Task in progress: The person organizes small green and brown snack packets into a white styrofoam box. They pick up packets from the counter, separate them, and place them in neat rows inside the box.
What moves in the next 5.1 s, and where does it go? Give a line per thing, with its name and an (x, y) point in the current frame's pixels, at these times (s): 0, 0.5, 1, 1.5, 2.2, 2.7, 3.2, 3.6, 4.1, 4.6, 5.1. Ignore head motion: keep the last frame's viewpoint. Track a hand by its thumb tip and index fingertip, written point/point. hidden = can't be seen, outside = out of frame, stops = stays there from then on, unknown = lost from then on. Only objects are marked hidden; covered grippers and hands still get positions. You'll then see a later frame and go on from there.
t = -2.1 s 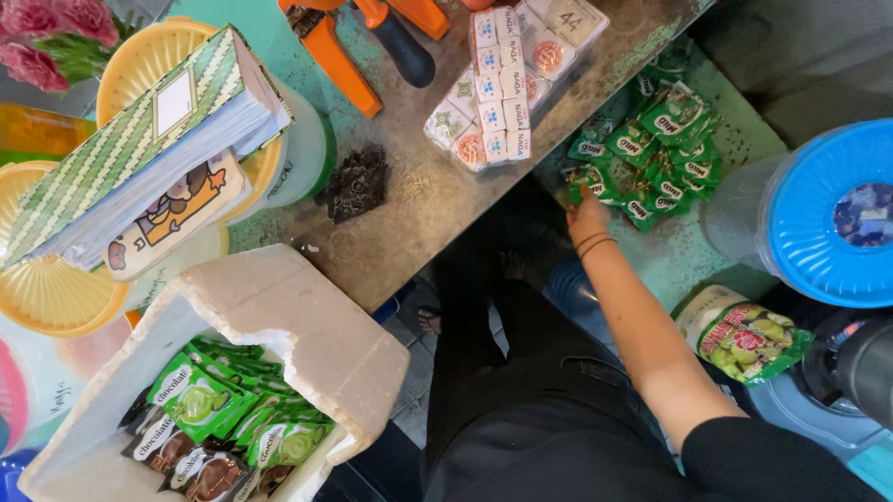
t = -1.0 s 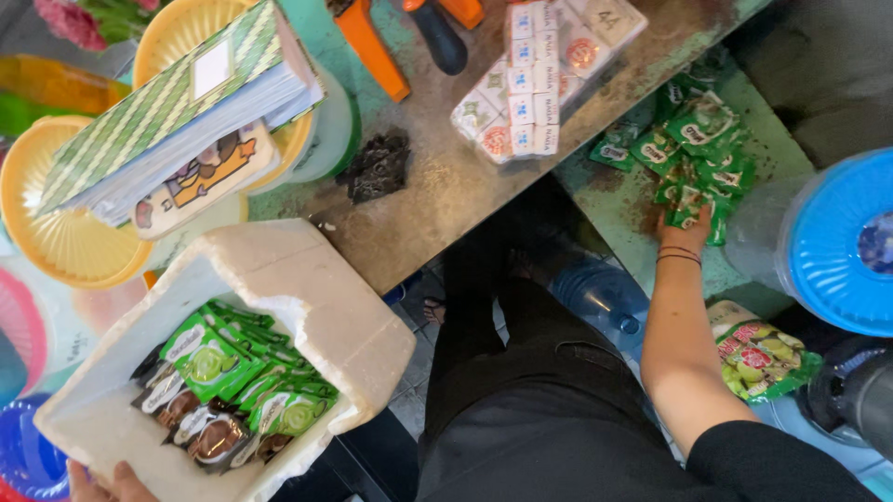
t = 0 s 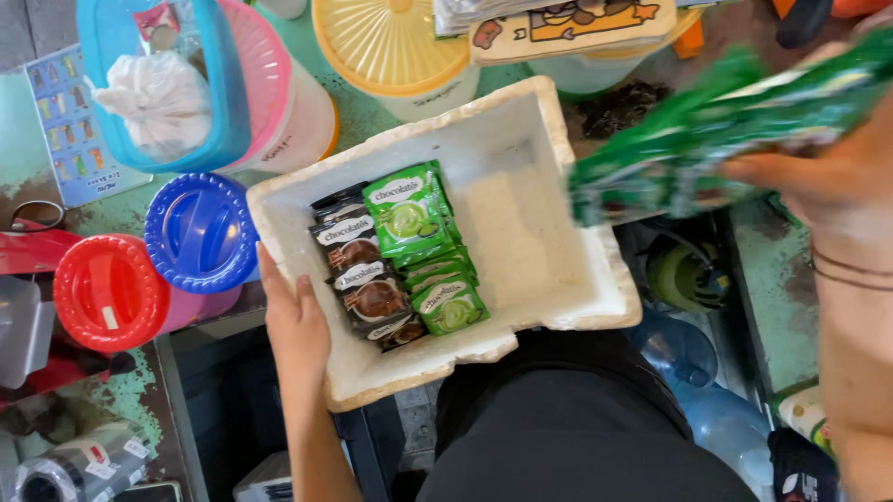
white styrofoam box: (444, 244) (436, 250) (418, 247) (418, 242) (430, 232) (429, 240) (421, 235) (432, 229) (422, 229) stops
bunch of green Milo packets: (726, 137) (462, 193) (465, 270) (477, 281) (703, 188) (773, 189) (827, 263) hidden hidden hidden hidden
left hand: (302, 279)/(256, 246) (283, 282)/(235, 249) (275, 276)/(230, 243) (276, 270)/(232, 238) (286, 263)/(240, 228) (296, 262)/(246, 226) (291, 264)/(244, 230) (296, 266)/(250, 230) (284, 265)/(237, 230) (277, 256)/(234, 220) (280, 256)/(236, 221)
right hand: (732, 174)/(741, 131) (473, 192)/(453, 169) (492, 264)/(486, 248) (480, 307)/(485, 253) (662, 204)/(713, 160) (744, 187)/(793, 178) (847, 246)/(826, 236) (756, 203)/(785, 164) (493, 232)/(476, 187) (496, 250)/(466, 204) (520, 233)/(518, 197)

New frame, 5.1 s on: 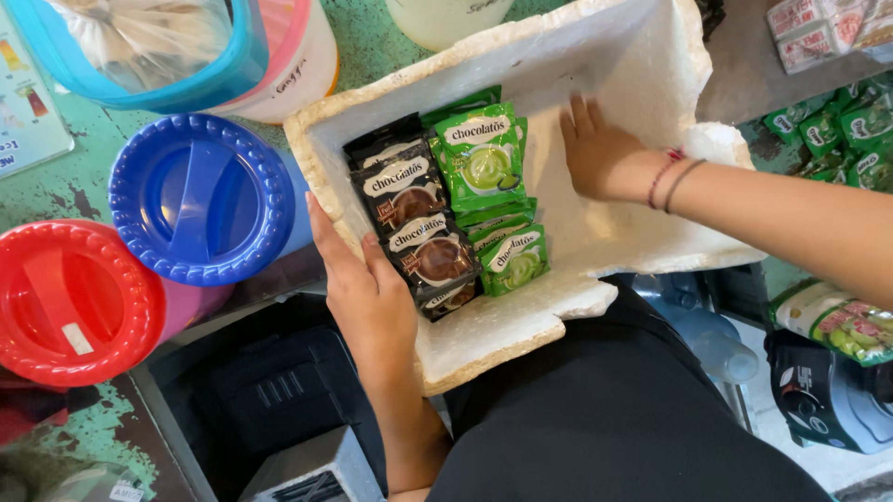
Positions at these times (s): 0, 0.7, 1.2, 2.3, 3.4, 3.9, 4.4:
white styrofoam box: (519, 184) (510, 182) (510, 184) (534, 181) (209, 159) stops
bunch of green Milo packets: hidden hidden hidden hidden (813, 215) (806, 200) (790, 220)
left hand: (365, 234)/(302, 192) (363, 235)/(297, 195) (363, 237)/(301, 194) (362, 216)/(299, 167) unknown
right hand: (585, 176)/(577, 136) (629, 156)/(634, 152) (584, 120)/(583, 120) (692, 217)/(706, 185) (779, 211)/(826, 208) (803, 209)/(812, 208) (791, 220)/(782, 227)

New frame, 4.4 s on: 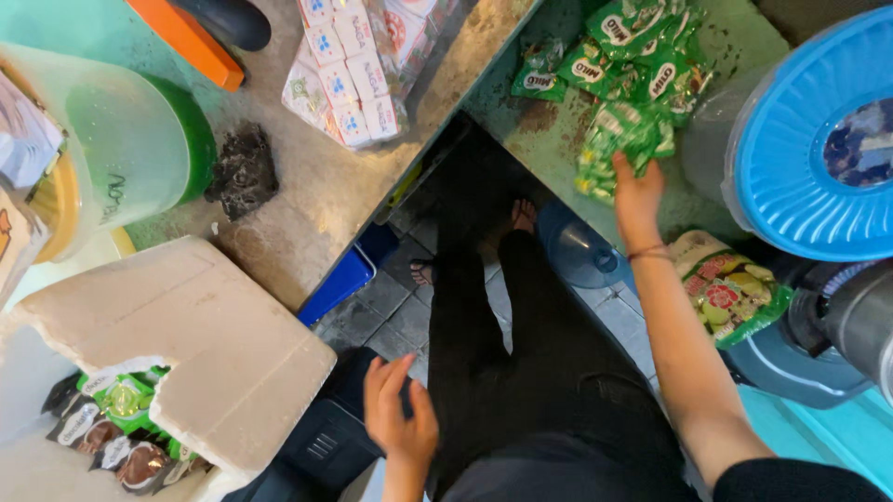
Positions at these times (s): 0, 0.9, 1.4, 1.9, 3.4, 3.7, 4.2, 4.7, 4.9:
bunch of green Milo packets: (624, 145) (576, 194) (546, 195) (536, 183) (536, 171) (560, 182) (560, 171) stops
green Milo packet: hidden (682, 67) (647, 88) (598, 154) hidden hidden hidden hidden hidden
small handful of green Milo packets: hidden hidden hidden hidden hidden (596, 143) (677, 145) (641, 153) (621, 155)
left hand: (414, 378)/(408, 360) (567, 180)/(567, 159) (536, 183)/(529, 176) (526, 168)/(524, 160) (536, 168)/(522, 160) (540, 164)/(546, 162) (536, 159)/(545, 158) (548, 163)/(554, 158) (559, 171)/(559, 163)
right hand: (616, 153)/(625, 154) (633, 167)/(632, 152) (637, 114)/(641, 106) (624, 162)/(613, 157) (578, 159)/(590, 132) (604, 150)/(603, 143) (685, 146)/(676, 147) (640, 151)/(647, 145) (611, 152)/(634, 152)

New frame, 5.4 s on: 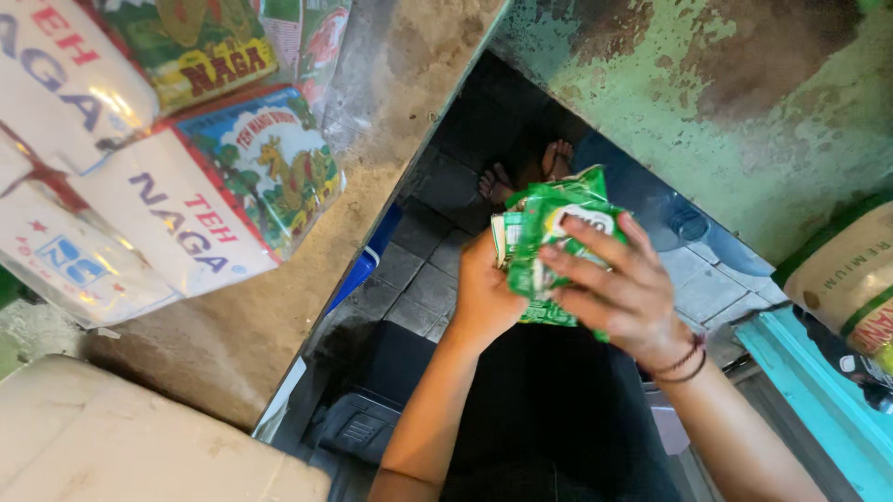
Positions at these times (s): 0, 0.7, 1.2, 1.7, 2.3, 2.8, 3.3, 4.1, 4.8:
bunch of green Milo packets: (551, 251) (527, 227) (571, 211) (507, 184) (522, 221) (550, 254) (519, 188) (507, 228) (456, 227)
small handful of green Milo packets: (575, 234) (595, 331) (646, 303) (650, 267) (667, 205) (707, 224) (660, 221) hidden hidden
left hand: (550, 249)/(543, 220) (502, 213)/(505, 198) (539, 254)/(549, 231) (508, 212)/(500, 192) (519, 250)/(517, 231) (549, 270)/(517, 200) (525, 192)/(513, 174) (501, 242)/(505, 196) (458, 231)/(461, 209)
right hand: (592, 259)/(580, 260) (600, 310)/(606, 291) (651, 301)/(680, 282) (640, 285)/(677, 289) (666, 211)/(706, 215) (725, 248)/(741, 193) (649, 226)/(696, 221) (631, 146)/(665, 82) (481, 244)/(488, 188)

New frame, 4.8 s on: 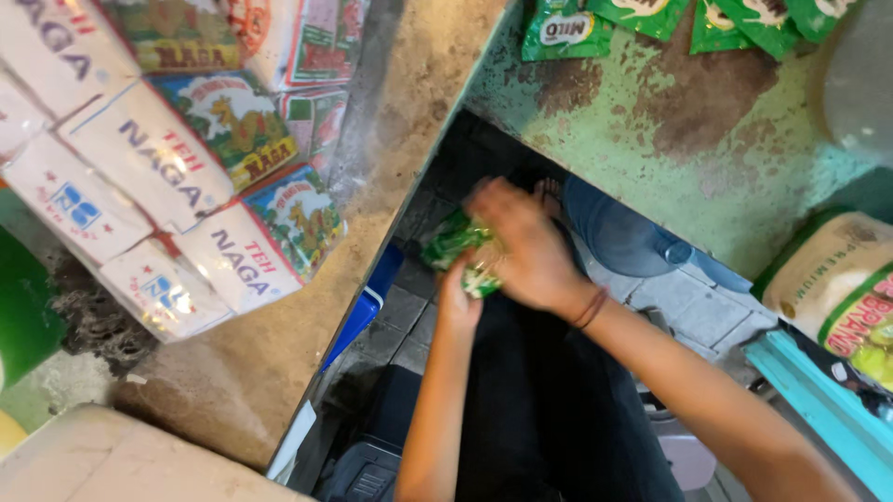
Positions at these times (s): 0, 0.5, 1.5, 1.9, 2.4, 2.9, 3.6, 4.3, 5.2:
bunch of green Milo packets: (465, 251) (511, 263) (515, 238) (506, 246) (518, 267) (450, 426) outside outside outside
green Milo packet: hidden hidden hidden hidden (618, 269) (566, 391) outside outside (174, 344)
left hand: (466, 254)/(469, 235) (508, 265)/(514, 229) (509, 249)/(515, 222) (527, 261)/(514, 230) (545, 303)/(531, 240) (496, 480)/(485, 396) outside outside outside

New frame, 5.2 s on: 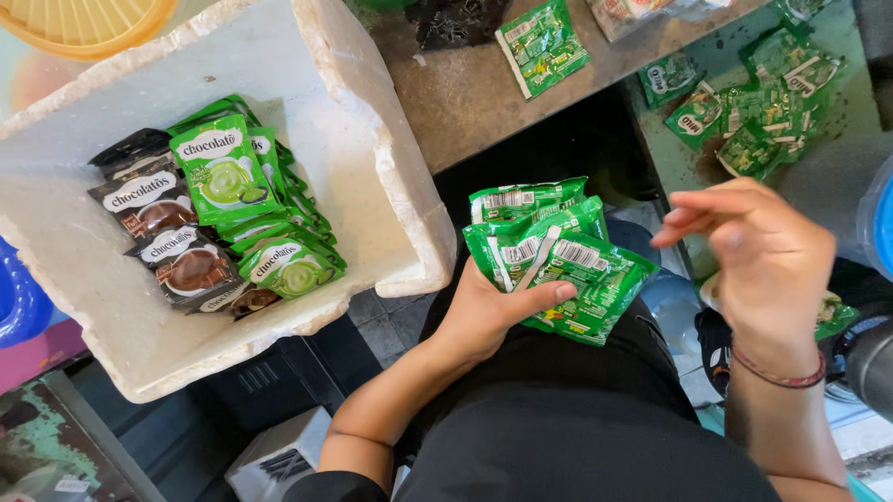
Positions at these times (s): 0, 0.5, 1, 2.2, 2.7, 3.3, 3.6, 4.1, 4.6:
bunch of green Milo packets: (555, 258) (566, 243) (579, 247) (534, 220) (562, 230) (555, 223) (546, 232) (676, 167) (692, 179)
green Milo packet: (593, 286) (595, 278) (603, 275) (594, 257) (753, 259) (739, 260) (689, 154) (558, 47) (558, 47)
left hand: (570, 292)/(567, 233) (584, 283)/(586, 236) (587, 274)/(588, 225) (559, 243)/(561, 215) (572, 248)/(583, 219) (567, 240)/(577, 215) (562, 242)/(566, 217) (673, 207)/(672, 172) (666, 209)/(699, 150)
right hand: (682, 229)/(675, 205) (625, 337)/(588, 274) (728, 240)/(714, 250) (703, 243)/(729, 205) (778, 305)/(785, 281) (768, 299)/(778, 273) (717, 179)/(711, 171) (594, 190)/(550, 200) (769, 208)/(745, 174)

